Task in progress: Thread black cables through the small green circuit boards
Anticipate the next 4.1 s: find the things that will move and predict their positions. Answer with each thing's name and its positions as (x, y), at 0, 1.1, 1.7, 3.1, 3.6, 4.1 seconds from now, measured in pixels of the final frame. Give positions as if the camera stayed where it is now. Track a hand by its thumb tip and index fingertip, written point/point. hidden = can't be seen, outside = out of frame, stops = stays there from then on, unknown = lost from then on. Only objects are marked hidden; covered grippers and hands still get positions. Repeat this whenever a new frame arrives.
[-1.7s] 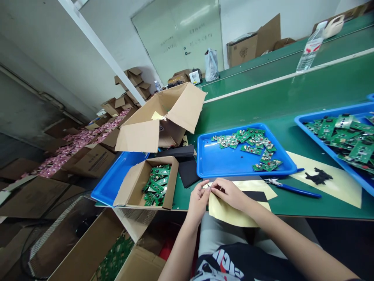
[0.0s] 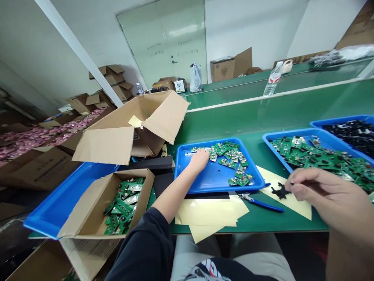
small green circuit board: hidden (213, 148) (211, 145) (212, 142) (218, 141) (217, 136)
thin black strip: hidden (230, 133) (230, 136) (224, 141) (228, 135) (232, 130)
left hand: (213, 158)/(210, 153) (221, 142)/(218, 144) (216, 138)/(220, 139) (214, 135)/(219, 143) (220, 142)/(215, 156) (218, 136)/(223, 148)
right hand: (283, 183)/(291, 186) (221, 140)/(222, 130) (227, 141)/(221, 121) (223, 143)/(214, 116) (227, 135)/(213, 134) unknown

